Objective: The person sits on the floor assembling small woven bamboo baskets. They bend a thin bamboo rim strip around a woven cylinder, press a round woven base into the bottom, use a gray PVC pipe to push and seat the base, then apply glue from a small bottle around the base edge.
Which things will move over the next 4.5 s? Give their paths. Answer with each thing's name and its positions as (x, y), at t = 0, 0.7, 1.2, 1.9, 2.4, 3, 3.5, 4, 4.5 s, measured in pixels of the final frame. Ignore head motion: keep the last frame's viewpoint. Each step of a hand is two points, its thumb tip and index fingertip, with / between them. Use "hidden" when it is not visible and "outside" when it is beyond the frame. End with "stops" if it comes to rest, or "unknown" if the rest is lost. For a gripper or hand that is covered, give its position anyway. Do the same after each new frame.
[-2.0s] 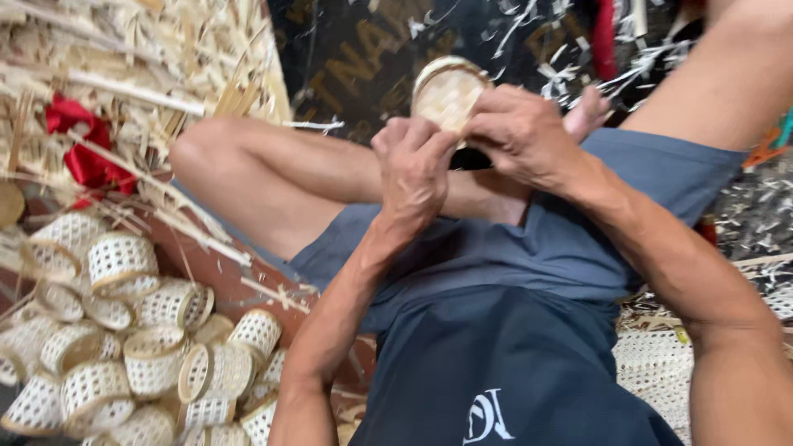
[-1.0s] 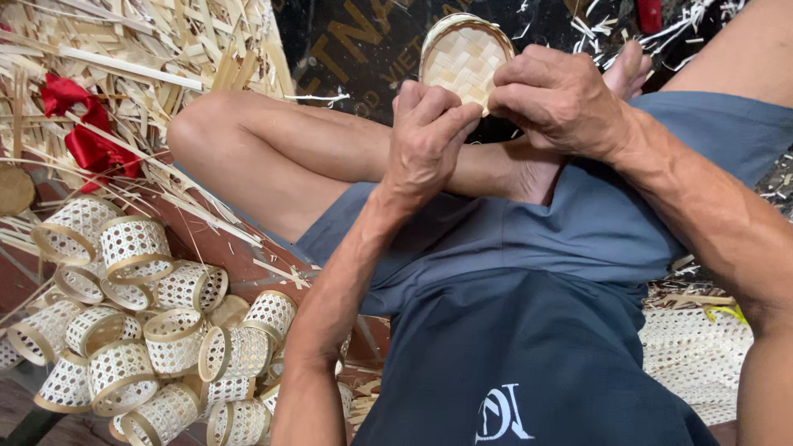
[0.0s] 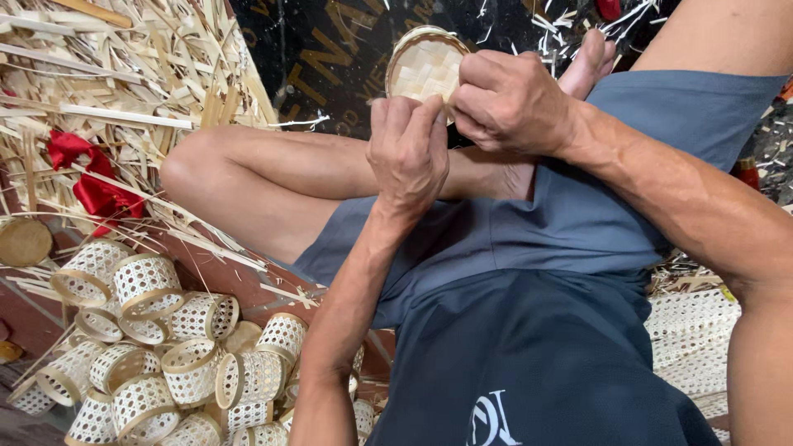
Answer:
small woven bamboo basket: (429, 72) (427, 67) (428, 63) (425, 55) (424, 47) (422, 41) (410, 65) (435, 88) (438, 112)
left hand: (439, 114)/(439, 96) (443, 113)/(443, 95) (444, 118)/(447, 104) (442, 108)/(439, 94) (439, 103)/(436, 89) (439, 97)/(437, 84) (439, 105)/(425, 82) (402, 77)/(400, 47) (420, 58)/(414, 57)
right hand: (441, 110)/(457, 101) (456, 107)/(458, 97) (462, 107)/(462, 99) (464, 69)/(460, 58) (458, 85)/(456, 75) (444, 72)/(442, 53) (429, 18)/(422, 6) (423, 34)/(423, 25) (418, 47)/(423, 41)

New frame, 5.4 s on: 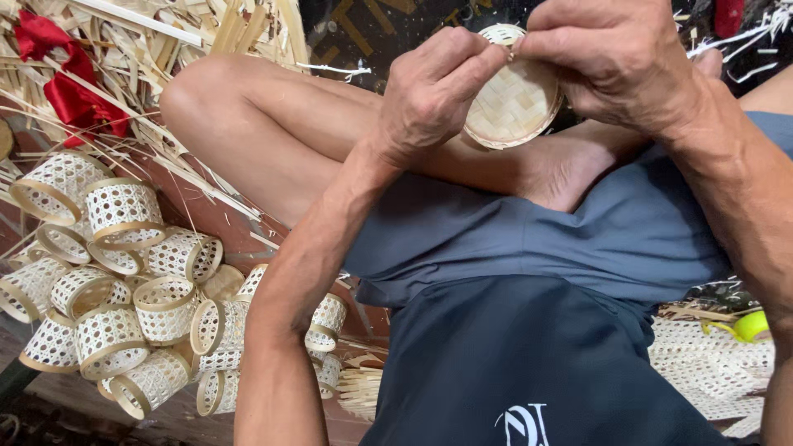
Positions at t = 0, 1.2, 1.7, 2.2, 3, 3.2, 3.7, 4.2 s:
small woven bamboo basket: (511, 94) (522, 107) (543, 148) (552, 162) (520, 142) (517, 142) (519, 139) (521, 147)
left hand: (486, 68)/(502, 49) (512, 73)/(519, 57) (530, 95)/(541, 83) (535, 109)/(546, 94) (499, 111)/(531, 82) (496, 110)/(524, 84) (500, 108)/(525, 86) (500, 119)/(524, 96)
right hand: (536, 59)/(522, 44) (549, 83)/(523, 60) (544, 116)/(547, 91) (549, 145)/(547, 124) (519, 118)/(509, 96) (498, 98)/(507, 77) (494, 97)/(537, 89) (519, 107)/(516, 92)

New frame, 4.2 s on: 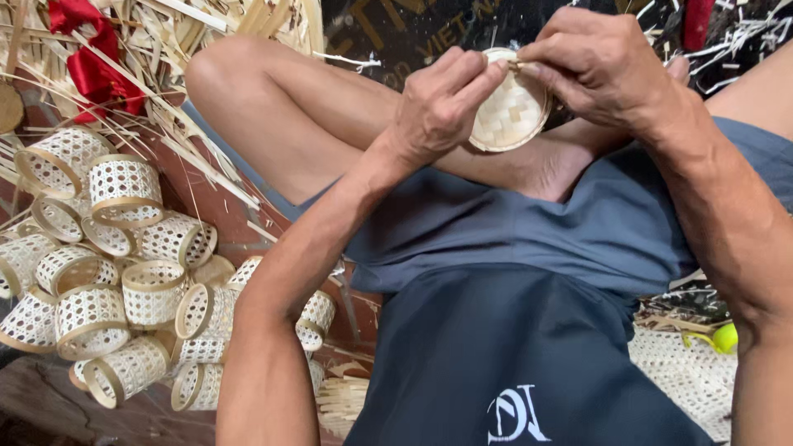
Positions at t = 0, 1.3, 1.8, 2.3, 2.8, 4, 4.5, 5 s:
left hand: (491, 82)/(513, 55) (488, 80)/(506, 67) (482, 75)/(505, 63) (485, 77)/(507, 65) (483, 82)/(505, 64) (488, 84)/(510, 68) (508, 78)/(509, 62) (502, 70)/(496, 61)
right hand: (508, 66)/(506, 50) (519, 80)/(512, 68) (528, 81)/(521, 67) (526, 86)/(524, 71) (526, 96)/(521, 76) (493, 80)/(495, 73) (489, 75)/(501, 63) (485, 60)/(502, 46)

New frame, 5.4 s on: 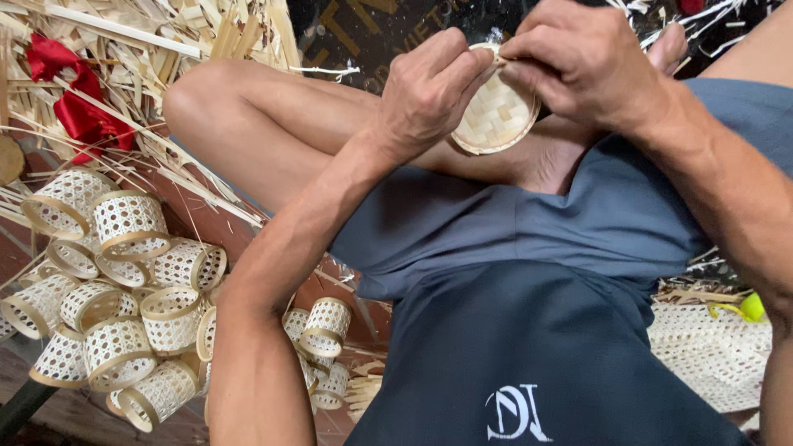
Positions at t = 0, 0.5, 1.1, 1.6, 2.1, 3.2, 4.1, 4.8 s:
left hand: (492, 65)/(485, 57) (470, 82)/(491, 58) (473, 83)/(491, 67) (475, 84)/(492, 70) (489, 85)/(491, 72) (488, 68)/(494, 50) (466, 77)/(477, 59) (465, 77)/(464, 68)
right hand: (464, 61)/(467, 38) (502, 89)/(476, 52) (523, 86)/(487, 69) (511, 84)/(492, 66) (503, 85)/(479, 70) (491, 72)/(507, 64) (497, 68)/(499, 54) (519, 80)/(509, 58)

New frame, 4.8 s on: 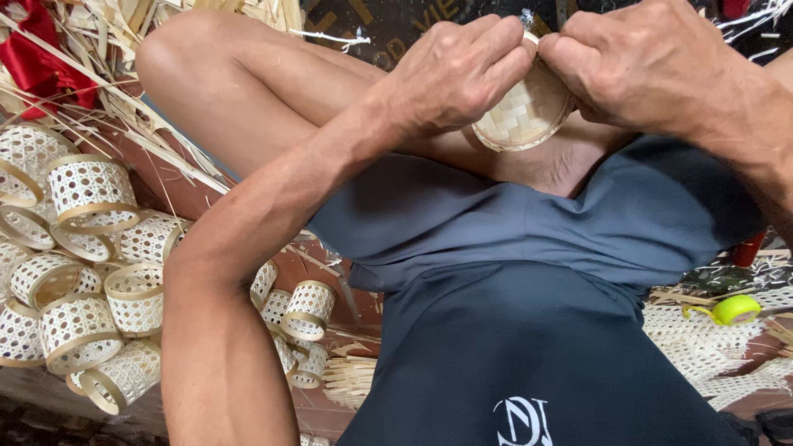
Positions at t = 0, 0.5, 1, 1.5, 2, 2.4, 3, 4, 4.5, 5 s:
small woven bamboo basket: (523, 105) (526, 106) (534, 129) (550, 133) (534, 115) (537, 103) (533, 80) (579, 18) (575, 30) (567, 60)
left hand: (503, 71)/(505, 62) (505, 65)/(506, 59) (534, 74)/(533, 64) (530, 75)/(539, 61) (516, 69)/(528, 51) (484, 104)/(492, 72) (462, 105)/(469, 67) (531, 26)/outside (535, 32)/(525, 12) (537, 21)/outside
right hand: (562, 82)/(558, 56) (555, 59)/(555, 41) (555, 90)/(571, 68) (562, 86)/(585, 72) (533, 68)/(539, 46) (565, 69)/(567, 49) (580, 89)/(590, 70) (640, 5)/outside (617, 26)/outside outside

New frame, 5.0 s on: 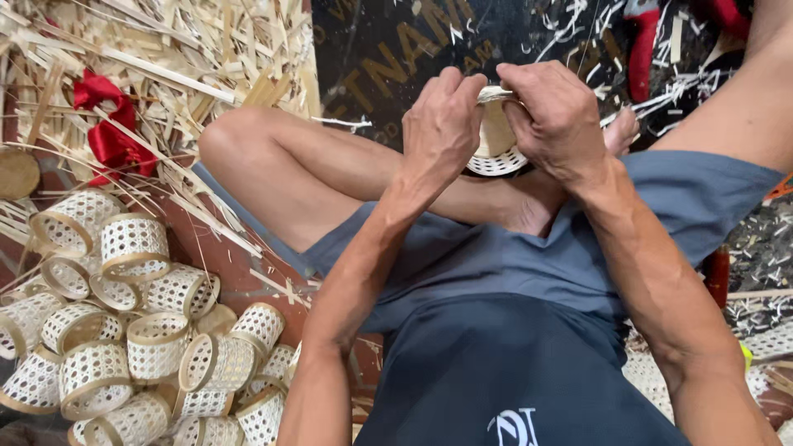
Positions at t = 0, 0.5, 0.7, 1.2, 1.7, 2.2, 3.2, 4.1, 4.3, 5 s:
small woven bamboo basket: (498, 131) (497, 137) (497, 140) (478, 99) (482, 98) (495, 97) (487, 129) (528, 116) (528, 116) (529, 141)
gray PVC pipe: hidden hidden hidden hidden hidden hidden (511, 152) (569, 195) (560, 187) (551, 210)
left hand: (479, 108)/(481, 81) (485, 102)/(501, 79) (501, 103)/(497, 83) (443, 83)/(443, 65) (447, 91)/(444, 90) (457, 115)/(461, 94) (464, 120)/(467, 97) (492, 122)/(499, 101) (495, 124)/(499, 103) (505, 141)/(518, 121)
right hand: (501, 90)/(500, 54) (511, 87)/(505, 70) (495, 96)/(496, 90) (611, 98)/(609, 69) (686, 172)/(691, 131) unknown

